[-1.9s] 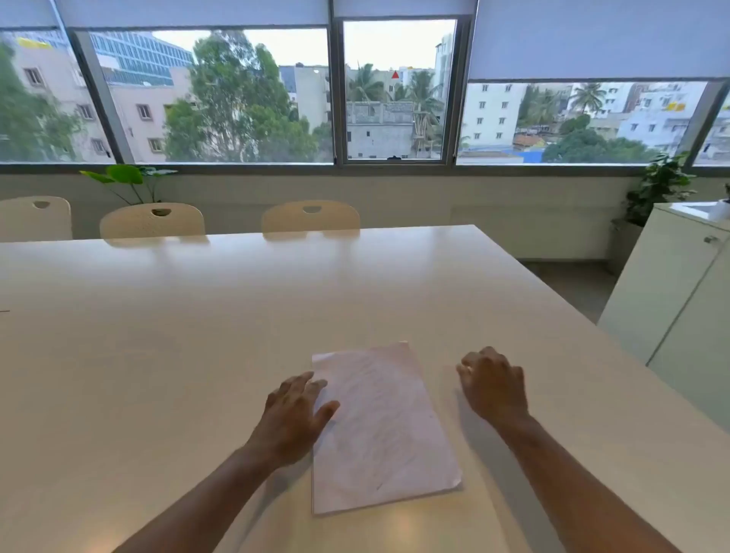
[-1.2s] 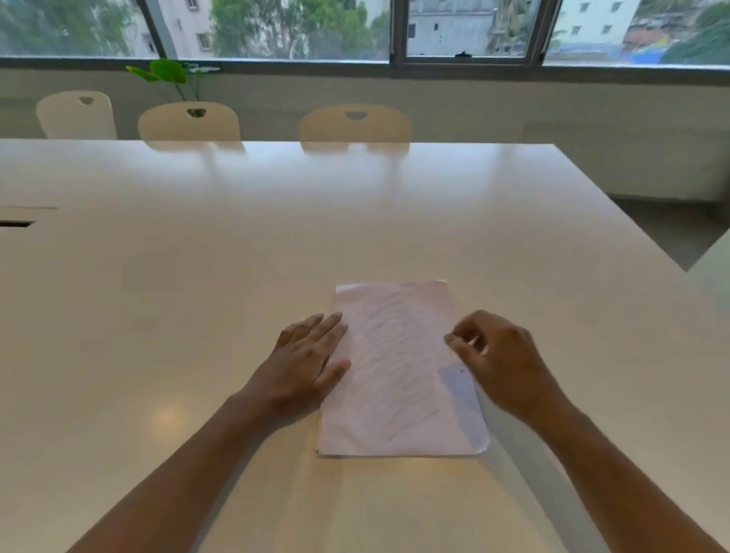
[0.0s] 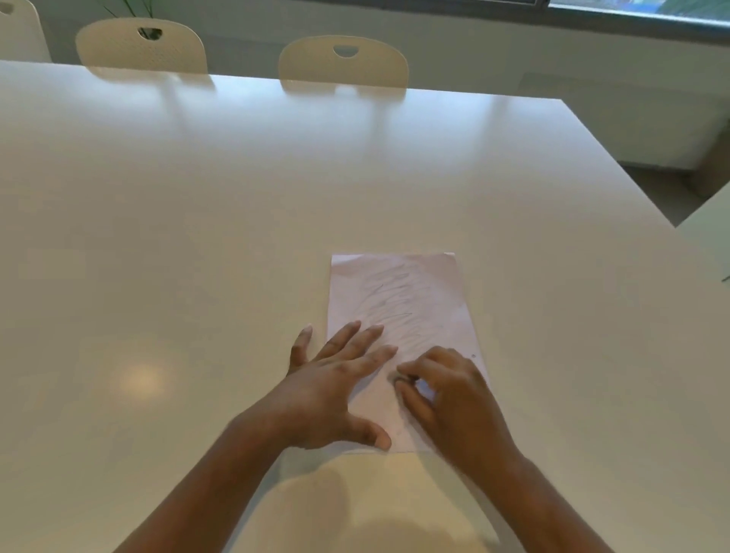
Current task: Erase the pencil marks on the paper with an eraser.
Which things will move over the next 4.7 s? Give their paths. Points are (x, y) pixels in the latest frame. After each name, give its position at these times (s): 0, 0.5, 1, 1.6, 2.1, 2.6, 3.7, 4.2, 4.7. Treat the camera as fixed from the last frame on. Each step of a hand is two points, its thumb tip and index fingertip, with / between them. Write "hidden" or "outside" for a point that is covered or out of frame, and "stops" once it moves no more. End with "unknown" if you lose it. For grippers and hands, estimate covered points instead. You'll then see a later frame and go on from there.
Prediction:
small white eraser: (400, 377) (405, 363) (375, 400) (426, 372) (390, 415) (409, 407) (432, 407) (438, 402) (391, 439)
left hand: (394, 443)/(394, 339) (393, 439)/(390, 334) (391, 438)/(393, 338) (392, 443)/(401, 351) stops
right hand: (403, 383)/(397, 377) (407, 367)/(405, 369) (375, 406)/(370, 402) (433, 380)/(428, 378) (393, 420)/(390, 419) (415, 413)/(413, 410) (434, 413)/(434, 408) (440, 412)/(439, 411) (397, 449)/(394, 443)

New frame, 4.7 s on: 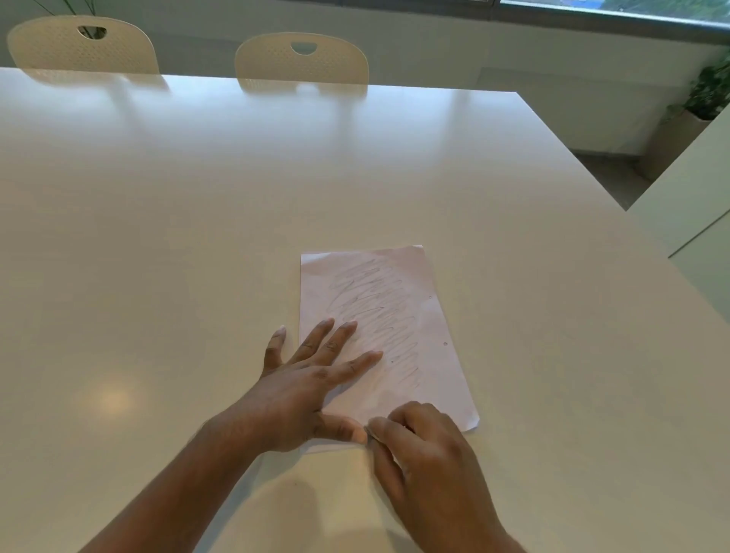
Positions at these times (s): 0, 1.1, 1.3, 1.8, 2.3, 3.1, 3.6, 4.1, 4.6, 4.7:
small white eraser: (370, 431) (368, 413) (401, 378) (366, 420) (412, 377) (418, 363) (412, 356) (400, 383) (420, 369) (401, 395)
left hand: (371, 435)/(378, 347) (370, 437)/(377, 347) (370, 438)/(377, 347) (368, 438)/(377, 347) (372, 438)/(378, 345) (410, 425)/(399, 322) stops
right hand: (376, 440)/(373, 434) (367, 422)/(366, 418) (403, 383)/(399, 384) (365, 426)/(359, 420) (413, 384)/(408, 380) (424, 367)/(417, 364) (418, 356)/(417, 356) (406, 384)/(410, 388) (428, 372)/(428, 375) (406, 399)/(410, 402)

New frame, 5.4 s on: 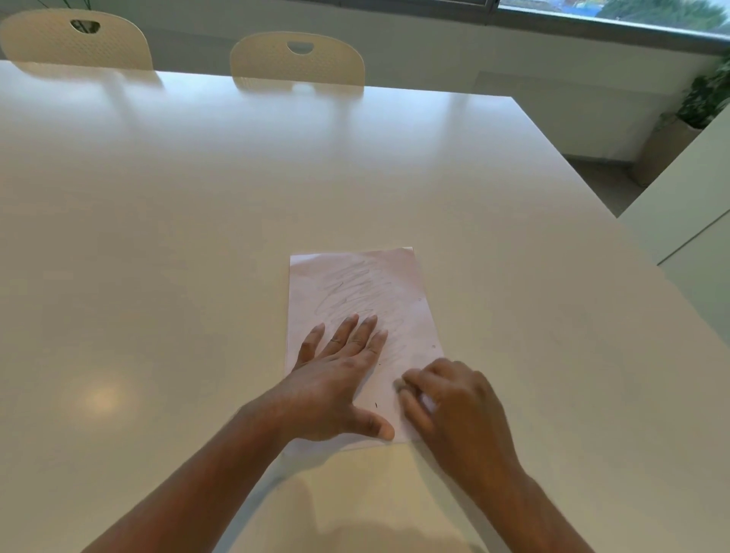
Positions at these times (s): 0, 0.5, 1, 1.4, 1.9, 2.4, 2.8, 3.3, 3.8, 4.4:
small white eraser: (401, 384) (411, 374) (333, 370) (333, 365) (326, 351) (308, 382) (327, 382) (362, 352) (338, 380) (372, 368)
left hand: (395, 427)/(382, 321) (344, 424)/(317, 311) (335, 428)/(309, 315) (335, 429)/(309, 316) (335, 429)/(309, 316) (332, 431)/(309, 318) (335, 429)/(309, 317) (335, 430)/(309, 316) (336, 432)/(323, 320) (334, 432)/(332, 327)
right hand: (406, 387)/(405, 390) (410, 380)/(408, 380) (333, 372)/(330, 367) (333, 364)/(333, 360) (326, 350)/(327, 350) (308, 387)/(314, 385) (328, 380)/(330, 379) (365, 350)/(365, 353) (341, 378)/(343, 380) (375, 368)/(377, 372)

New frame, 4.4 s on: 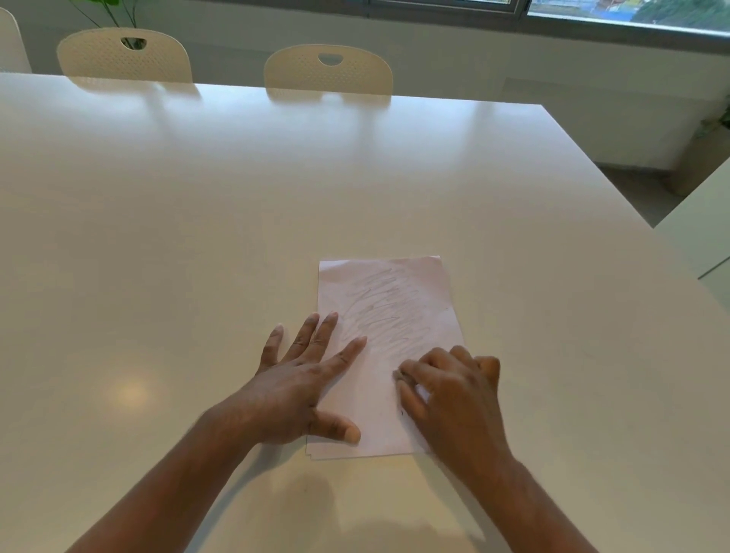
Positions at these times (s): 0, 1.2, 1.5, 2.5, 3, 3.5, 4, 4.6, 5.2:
small white eraser: (399, 375) (395, 379) (391, 377) (422, 359) (408, 381) (424, 356) (424, 350) (403, 352) (343, 317)
left hand: (361, 437)/(360, 333) (362, 437)/(361, 334) (361, 438)/(360, 334) (362, 438)/(361, 334) (362, 438)/(361, 334) (362, 438)/(361, 334) (363, 439)/(361, 334) (342, 400)/(332, 300) (343, 402)/(332, 302)
right hand: (403, 375)/(404, 380) (400, 385)/(400, 390) (395, 379)/(397, 385) (429, 361)/(427, 367) (414, 387)/(412, 393) (428, 359)/(427, 363) (428, 353)/(426, 356) (404, 355)/(401, 354) (343, 314)/(342, 314)

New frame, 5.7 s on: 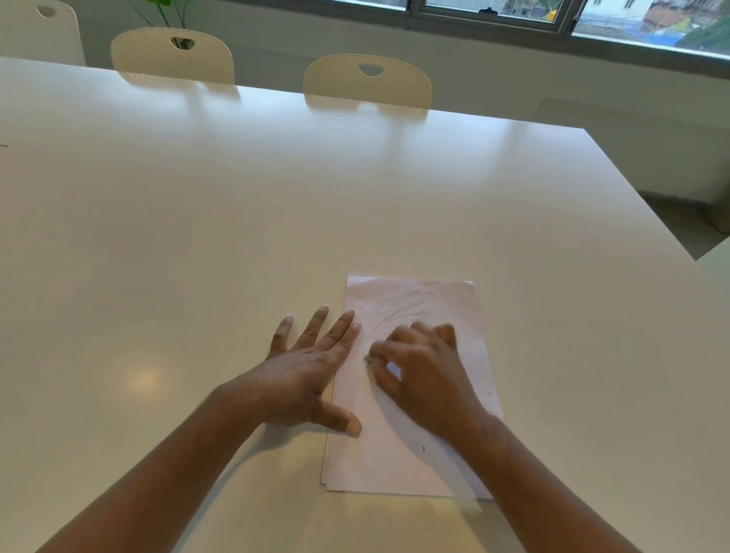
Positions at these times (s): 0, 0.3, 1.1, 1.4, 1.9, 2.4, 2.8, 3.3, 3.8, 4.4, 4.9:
small white eraser: (371, 359) (397, 342) (402, 336) (384, 338) (384, 322) (361, 340) (374, 343) (410, 325) (389, 348) (418, 344) (429, 343)
right hand: (372, 355)/(371, 359) (401, 337)/(401, 345) (406, 332)/(406, 340) (387, 335)/(387, 339) (386, 319)/(384, 324) (363, 339)/(363, 339) (378, 342)/(379, 346) (417, 322)/(419, 334) (394, 345)/(396, 354) (424, 346)/(425, 351) (434, 344)/(435, 354)

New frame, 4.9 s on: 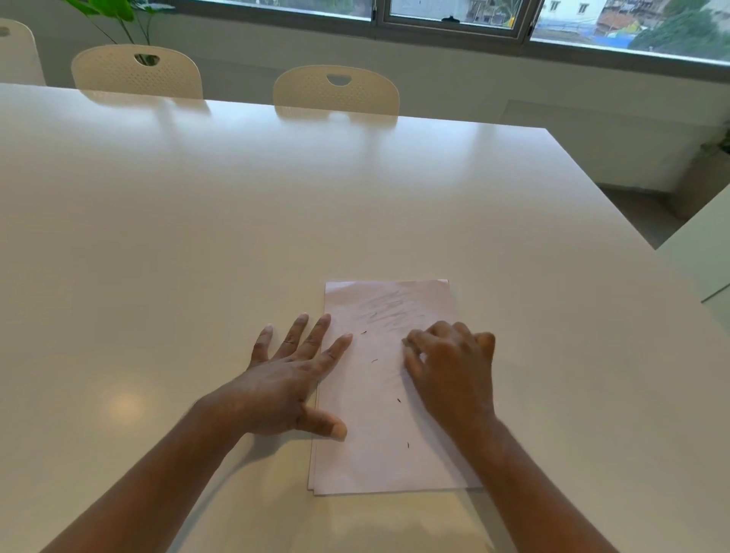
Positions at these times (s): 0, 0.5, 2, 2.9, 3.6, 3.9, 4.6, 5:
small white eraser: (407, 342) (377, 372) (399, 387) (428, 346) (419, 364) (429, 357) (427, 358) (422, 341)
left hand: (347, 435)/(345, 333) (348, 434)/(346, 333) (347, 435)/(345, 333) (348, 434)/(346, 333) (417, 424)/(410, 325) (418, 428)/(409, 322) (417, 429)/(406, 322) (418, 427)/(402, 320)
right hand: (412, 343)/(414, 352) (385, 373)/(389, 381) (407, 390)/(412, 397) (434, 348)/(432, 353) (424, 364)/(421, 370) (436, 356)/(434, 363) (435, 359)/(435, 363) (428, 337)/(428, 344)

